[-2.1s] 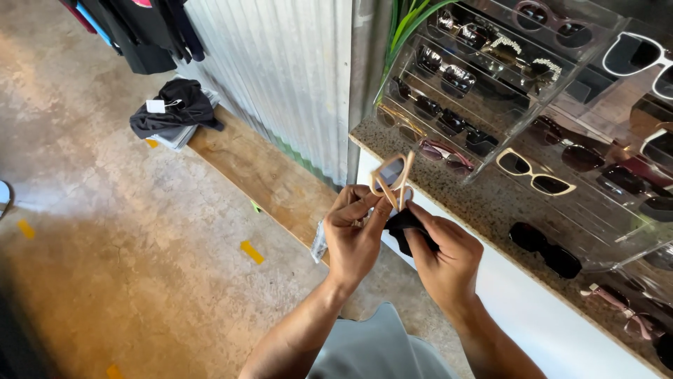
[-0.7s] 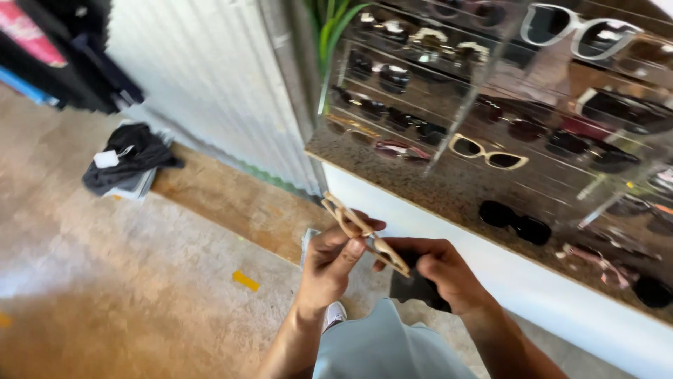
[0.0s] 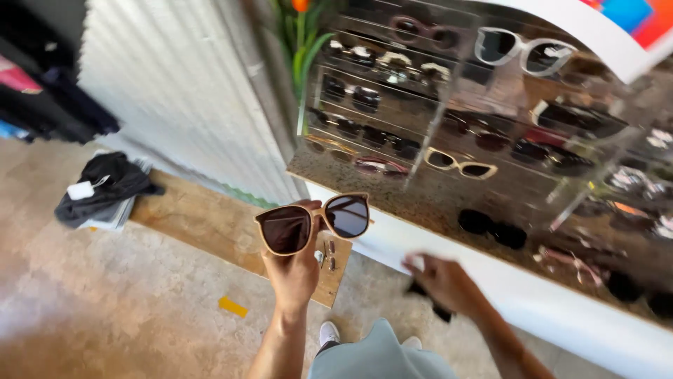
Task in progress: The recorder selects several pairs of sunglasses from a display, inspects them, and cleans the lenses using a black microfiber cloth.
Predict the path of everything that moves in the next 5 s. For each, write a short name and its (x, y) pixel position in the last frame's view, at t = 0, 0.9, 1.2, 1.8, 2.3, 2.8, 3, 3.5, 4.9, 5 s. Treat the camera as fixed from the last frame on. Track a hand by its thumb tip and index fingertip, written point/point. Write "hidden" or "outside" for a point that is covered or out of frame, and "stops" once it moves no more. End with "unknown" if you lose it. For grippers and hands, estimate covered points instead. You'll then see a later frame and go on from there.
cream-framed sunglasses with large dark lenses: (316, 222) (279, 248) (273, 249) (291, 242) (386, 248) (454, 241) (468, 236) (474, 229) (519, 86) (518, 87)
black microfiber cloth: (429, 297) (398, 271) (396, 262) (432, 233) (476, 277) (526, 282) (540, 280) (540, 272) hidden hidden
left hand: (319, 220)/(315, 207) (275, 252)/(265, 244) (265, 252)/(258, 242) (285, 240)/(281, 230) (374, 245)/(385, 232) (452, 238)/(461, 227) (463, 232)/(474, 222) (468, 230)/(479, 215) (342, 278)/(333, 254) (341, 278)/(332, 254)
right hand: (409, 268)/(410, 261) (409, 263)/(394, 254) (410, 254)/(391, 248) (456, 226)/(448, 225) (457, 300)/(459, 230) (488, 291)/(515, 236) (492, 284)/(527, 229) (496, 271)/(531, 225) (542, 106)/(559, 70) (540, 109)/(558, 72)

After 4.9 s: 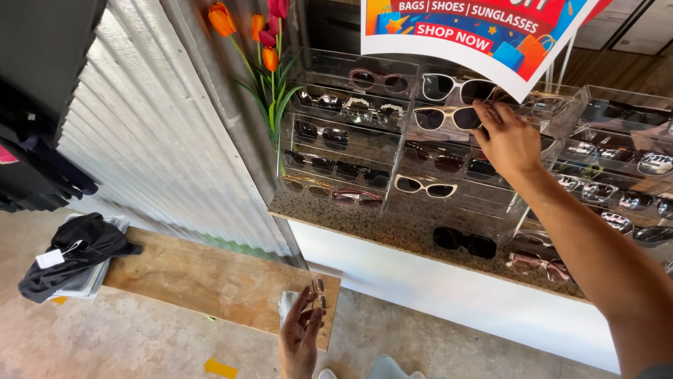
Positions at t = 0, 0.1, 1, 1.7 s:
dark shield sunglasses with pale trim: (546, 142) (546, 142) (515, 138) (519, 140)
right hand: (471, 132)/(477, 102) (471, 135)/(478, 104) (483, 107)/(486, 102) (483, 118)/(486, 112)

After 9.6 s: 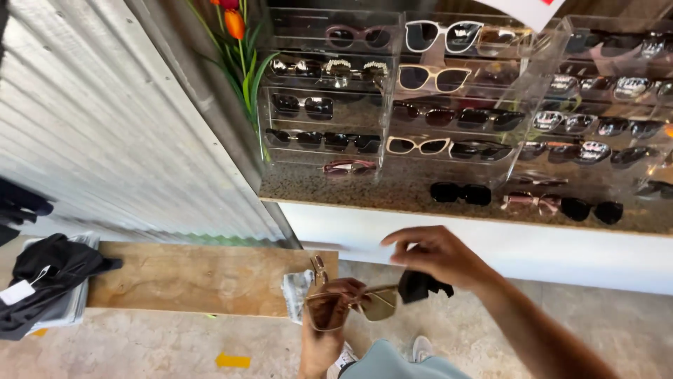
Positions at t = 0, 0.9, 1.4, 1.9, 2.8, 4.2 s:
black microfiber cloth: (421, 285) (459, 290) (458, 232) (383, 289) (356, 346) (362, 323)
translucent amber sunglasses with light lenses: (352, 305) (414, 300) (383, 294) (350, 353) (365, 289) (352, 334)
left hand: (351, 304)/(355, 295) (412, 299)/(411, 284) (374, 294)/(377, 281) (354, 325)/(351, 313) (358, 327)/(344, 295) (355, 334)/(337, 305)
right hand: (397, 279)/(386, 269) (472, 277)/(452, 276) (466, 263)/(447, 239) (390, 325)/(373, 298) outside/(346, 359) (374, 359)/(354, 327)

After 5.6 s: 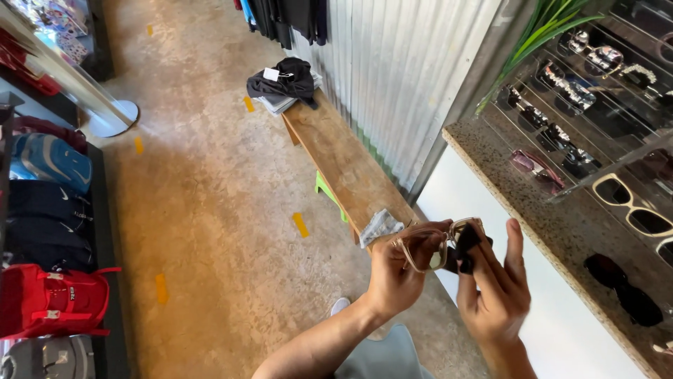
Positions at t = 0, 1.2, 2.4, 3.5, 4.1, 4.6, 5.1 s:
black microfiber cloth: (464, 246) (482, 296) (587, 235) (549, 329) (525, 312) (528, 303) (520, 297)
translucent amber sunglasses with light lenses: (440, 244) (498, 236) (513, 233) (510, 247) (518, 258) (518, 241) (506, 230)
left hand: (434, 245)/(448, 232) (482, 237)/(499, 218) (528, 228)/(542, 218) (515, 238)/(525, 233) (515, 254)/(522, 249) (487, 253)/(509, 247) (474, 231)/(494, 239)
right hand: (464, 251)/(464, 242) (489, 312)/(481, 295) (562, 273)/(570, 254) (538, 293)/(548, 271) (543, 280)/(545, 262) (553, 269)/(545, 254) (536, 260)/(520, 242)

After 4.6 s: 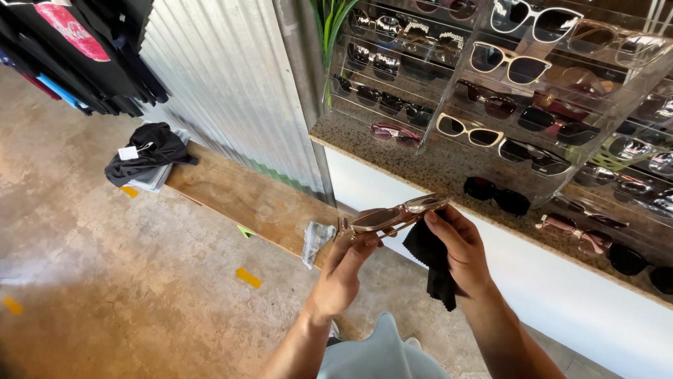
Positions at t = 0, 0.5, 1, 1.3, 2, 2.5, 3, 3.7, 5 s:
black microfiber cloth: (432, 259) (421, 261) (433, 271) (475, 259) (453, 300) (440, 323) (439, 310) (432, 320) (402, 250)
translucent amber sunglasses with light lenses: (397, 214) (381, 212) (382, 212) (389, 213) (386, 237) (342, 226) (343, 231) (359, 227) (372, 247)
left hand: (374, 242)/(390, 225) (351, 232)/(373, 226) (329, 232)/(353, 250) (331, 232)/(353, 244) (383, 249)/(382, 224) (345, 228)/(346, 227) (349, 231)/(350, 219) (365, 226)/(362, 213) (381, 243)/(376, 229)
right hand: (436, 220)/(425, 211) (417, 223)/(400, 213) (429, 227)/(407, 224) (456, 221)/(442, 221) (419, 242)/(392, 221) (434, 305)/(421, 281) (449, 298)/(433, 298) (447, 291)/(437, 297) (433, 248)/(417, 284)

